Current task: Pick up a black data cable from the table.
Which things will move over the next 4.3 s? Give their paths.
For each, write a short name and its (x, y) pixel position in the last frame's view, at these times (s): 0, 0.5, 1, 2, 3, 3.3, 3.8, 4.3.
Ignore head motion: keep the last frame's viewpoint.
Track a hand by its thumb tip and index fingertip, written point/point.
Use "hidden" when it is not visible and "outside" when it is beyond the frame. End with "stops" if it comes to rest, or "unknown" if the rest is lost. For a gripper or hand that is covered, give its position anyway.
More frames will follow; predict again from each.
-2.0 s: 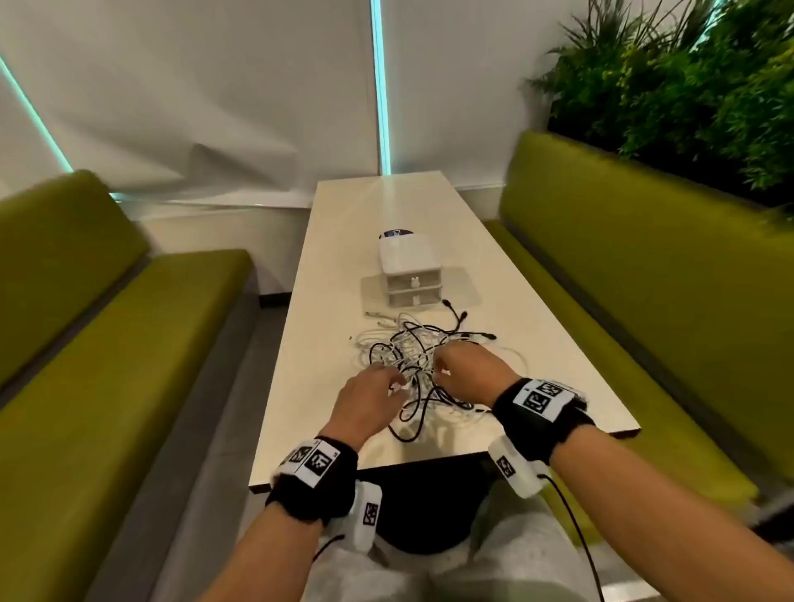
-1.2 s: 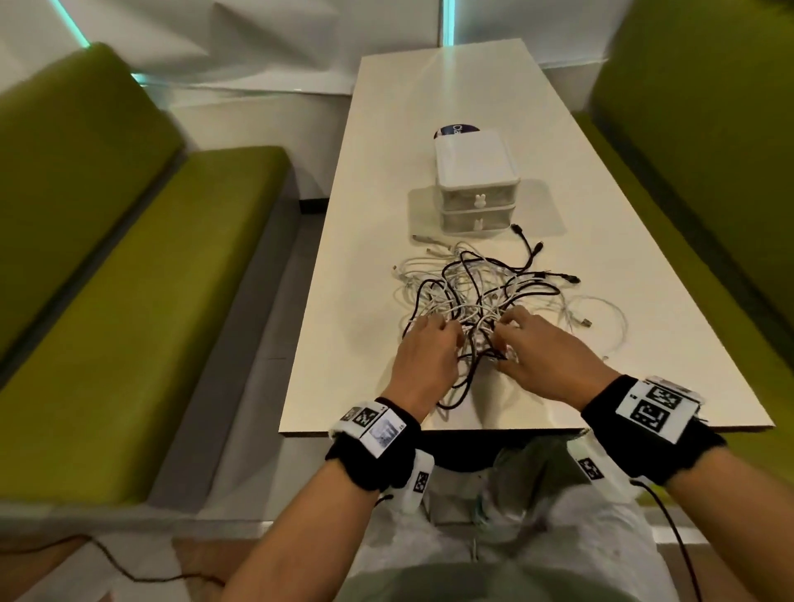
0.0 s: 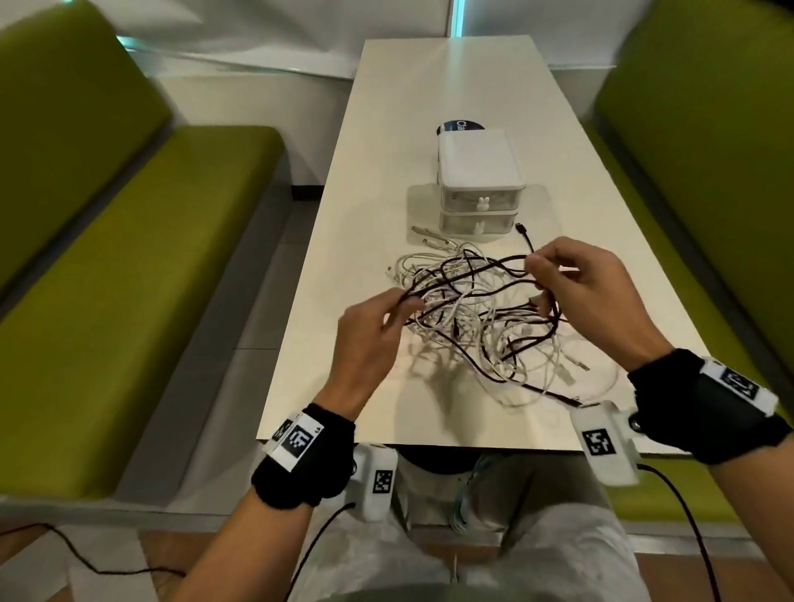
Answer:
black USB cable: (478, 263) (454, 276) (382, 318) (388, 274) (402, 247) (442, 272) (429, 229) (398, 258)
tangle of black and white cables: (478, 310) (470, 313) (495, 340) (495, 340) (447, 321) (456, 338) (454, 314) (473, 348)
left hand: (420, 300)/(421, 305) (384, 280)/(386, 288) (497, 308)/(489, 295) (410, 250)/(434, 295) (433, 215)/(448, 239) (461, 269)/(430, 300) (396, 167)/(385, 210) (453, 280)/(482, 238)
right hand: (529, 255)/(529, 271) (539, 284)/(541, 291) (511, 245)/(480, 237) (413, 315)/(419, 271) (438, 277)/(492, 290) (436, 287)/(463, 303) (440, 274)/(471, 321) (450, 292)/(452, 309)

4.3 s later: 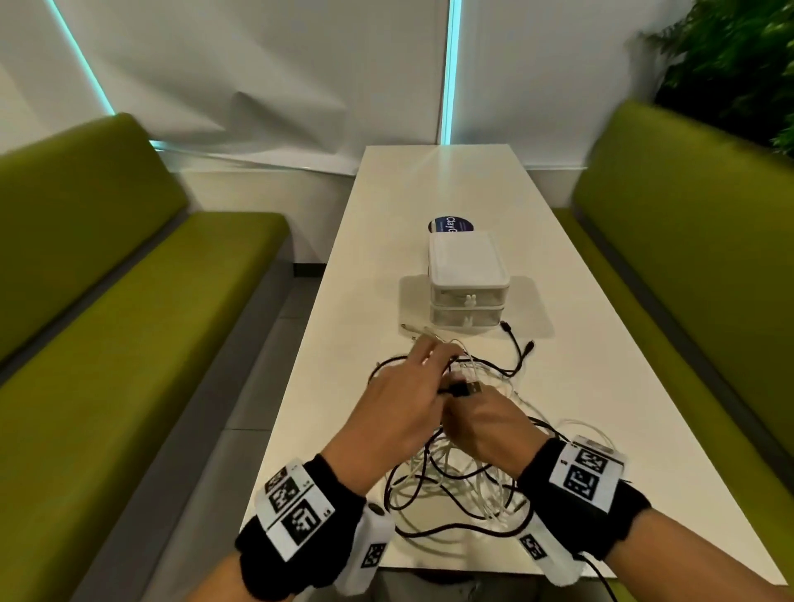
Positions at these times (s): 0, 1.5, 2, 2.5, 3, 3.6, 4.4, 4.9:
black USB cable: (387, 362) (427, 376) (412, 322) (336, 359) (390, 367) (373, 324) (427, 372) (367, 360)
tangle of black and white cables: (462, 459) (446, 447) (445, 428) (456, 432) (456, 437) (458, 420) (461, 439) (451, 420)
left hand: (440, 388)/(466, 346) (445, 387)/(412, 396) (369, 255)/(382, 292) (403, 366)/(436, 315) (438, 401)/(425, 420) (317, 268)/(341, 280) (423, 374)/(416, 390) (334, 287)/(340, 310)
right hand: (438, 396)/(441, 412) (428, 392)/(465, 424) (429, 397)/(467, 431) (411, 395)/(441, 427) (430, 404)/(432, 417) (429, 370)/(467, 396) (424, 392)/(430, 413) (443, 379)/(432, 388)

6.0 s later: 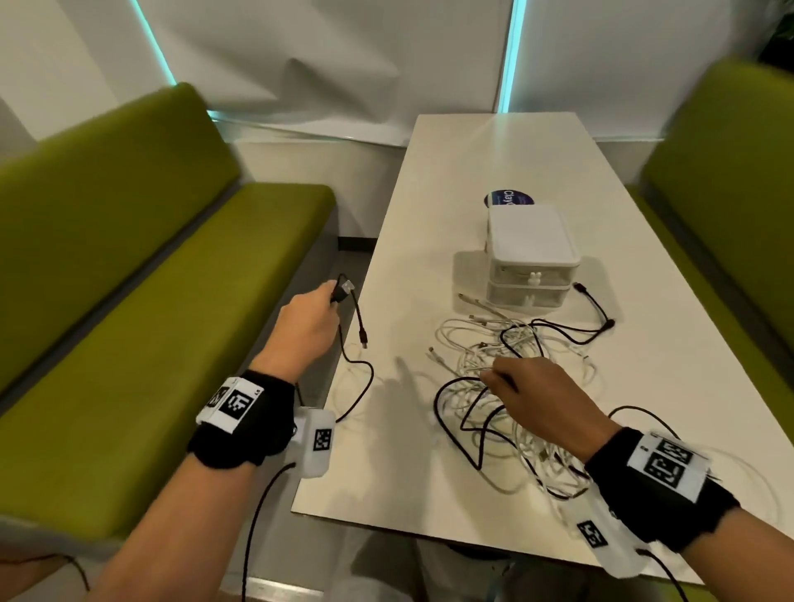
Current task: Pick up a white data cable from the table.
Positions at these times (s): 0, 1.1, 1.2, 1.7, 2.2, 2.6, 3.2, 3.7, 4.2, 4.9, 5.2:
black USB cable: (360, 362) (382, 304) (392, 312) (337, 363) (354, 378) (354, 387) (348, 385) (346, 391) (342, 391) (337, 282) (333, 375)
white data cable: (437, 357) (437, 357) (432, 352) (444, 346) (469, 363) (476, 360) (450, 340) (448, 358) (431, 395) (412, 363) (433, 362)
tangle of black and white cables: (506, 403) (508, 380) (508, 380) (508, 380) (508, 380) (520, 422) (504, 387) (509, 376) (526, 379) (522, 378) (532, 380)
left hand: (332, 302)/(341, 295) (394, 289)/(412, 330) (405, 296)/(423, 340) (425, 327)/(441, 361) (481, 330)/(486, 340) (466, 328)/(479, 359) (442, 310)/(455, 322) (434, 317)/(470, 353) (410, 306)/(426, 353) (356, 257)/(382, 310) (436, 326)/(449, 340)
right hand: (482, 372)/(505, 395) (436, 364)/(437, 361) (434, 363)/(437, 361) (454, 355)/(456, 364) (465, 353)/(459, 350) (501, 396)/(525, 390) (550, 378)/(534, 352) (543, 350)/(525, 327) (443, 381)/(463, 401) (428, 387)/(449, 402) (439, 361)/(453, 385)

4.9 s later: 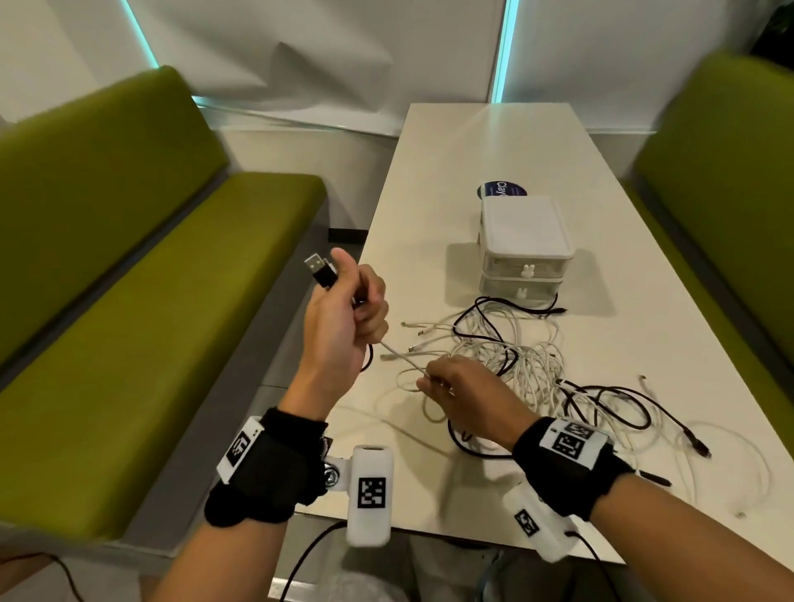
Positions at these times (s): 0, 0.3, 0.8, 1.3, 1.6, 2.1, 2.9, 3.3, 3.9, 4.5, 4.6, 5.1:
black USB cable: (325, 274) (322, 370) (329, 371) (347, 282) (316, 295) (329, 379) (385, 329) (326, 373) (326, 376) (334, 386) (335, 386) (401, 326)
white data cable: (403, 357) (425, 357) (444, 352) (417, 297) (398, 305) (466, 365) (410, 366) (366, 346) (428, 305) (471, 363) (471, 359) (430, 350)
tangle of black and white cables: (515, 372) (525, 374) (521, 382) (496, 382) (503, 390) (515, 401) (513, 400) (517, 400) (515, 399) (520, 394) stops
left hand: (345, 248)/(373, 304) (428, 319)/(441, 334) (422, 338)/(437, 339) (362, 259)/(381, 280) (323, 276)/(347, 292) (445, 368)/(463, 348) (361, 335)/(386, 299) (436, 360)/(444, 363) (406, 339)/(422, 279) (455, 368)/(476, 343) (451, 360)/(473, 342) (376, 332)/(394, 281)
right hand: (420, 381)/(441, 396) (431, 355)/(446, 380) (443, 362)/(469, 386) (460, 328)/(475, 346) (473, 346)/(494, 363) (467, 358)/(470, 378) (460, 366)/(476, 390) (463, 370)/(459, 375) (466, 368)/(466, 379) (464, 373)/(466, 378) (463, 370)/(470, 382) (468, 368)/(488, 392)

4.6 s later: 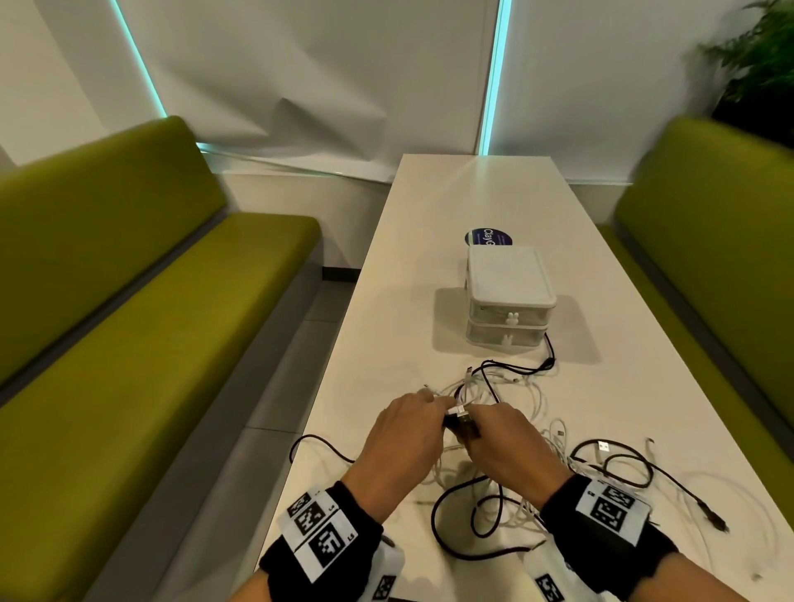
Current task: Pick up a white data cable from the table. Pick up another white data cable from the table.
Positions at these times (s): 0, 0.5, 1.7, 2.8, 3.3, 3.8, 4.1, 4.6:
black USB cable: (318, 437) (386, 375) (310, 431) (358, 350) (335, 413) (335, 413) (342, 400) (328, 408)
white data cable: (457, 410) (415, 399) (346, 374) (366, 342) (328, 429) (327, 429) (332, 414) (323, 423)
white data cable: hidden hidden hidden hidden hidden (481, 379) (477, 365) (444, 365)
left hand: (436, 410)/(458, 391) (361, 381)/(380, 329) (416, 417)/(436, 405) (347, 353)/(370, 351) (455, 377)/(473, 386) (457, 378)/(472, 378) (468, 353)/(483, 341) (422, 344)/(438, 333)
right hand: (448, 421)/(455, 433) (453, 418)/(474, 444) (449, 419)/(448, 431) (451, 416)/(447, 418) (505, 400)/(501, 370) (508, 390)/(507, 392) (497, 384)/(468, 365) (501, 385)/(490, 365)

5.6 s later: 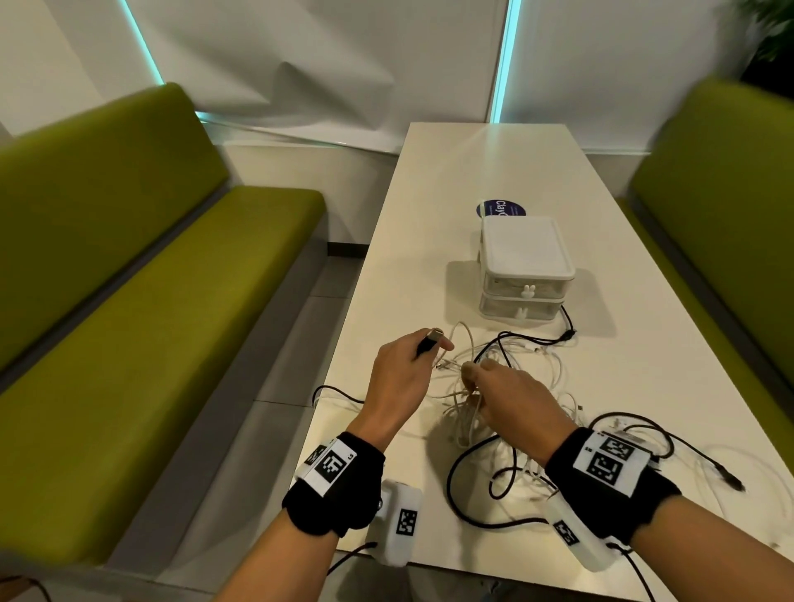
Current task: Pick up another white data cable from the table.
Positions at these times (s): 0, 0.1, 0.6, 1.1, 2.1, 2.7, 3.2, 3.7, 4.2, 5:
black USB cable: (334, 389) (333, 389) (336, 390) (338, 394) (340, 395) (337, 397) (339, 395) (311, 391) (333, 399) (313, 406)
white data cable: (464, 329) (471, 331) (456, 376) (450, 368) (446, 381) (446, 379) (441, 364) (458, 341) (487, 343) (445, 344)
tangle of black and white cables: (509, 410) (506, 409) (517, 428) (510, 432) (510, 432) (510, 432) (510, 432) (520, 406) (522, 428) (505, 426)
left hand: (434, 339)/(454, 347) (443, 337)/(459, 340) (444, 342)/(439, 317) (465, 324)/(465, 329) (442, 313)/(500, 342) (455, 325)/(499, 360) (415, 302)/(471, 375) (403, 259)/(440, 335) (462, 341)/(462, 357) (381, 341)/(391, 331)
right hand: (480, 395)/(466, 383) (485, 387)/(474, 379) (485, 396)/(469, 387) (450, 370)/(445, 373) (434, 393)/(436, 401) (438, 386)/(458, 405) (448, 373)/(453, 396) (475, 313)/(483, 342) (478, 341)/(498, 358) (471, 374)/(511, 392)

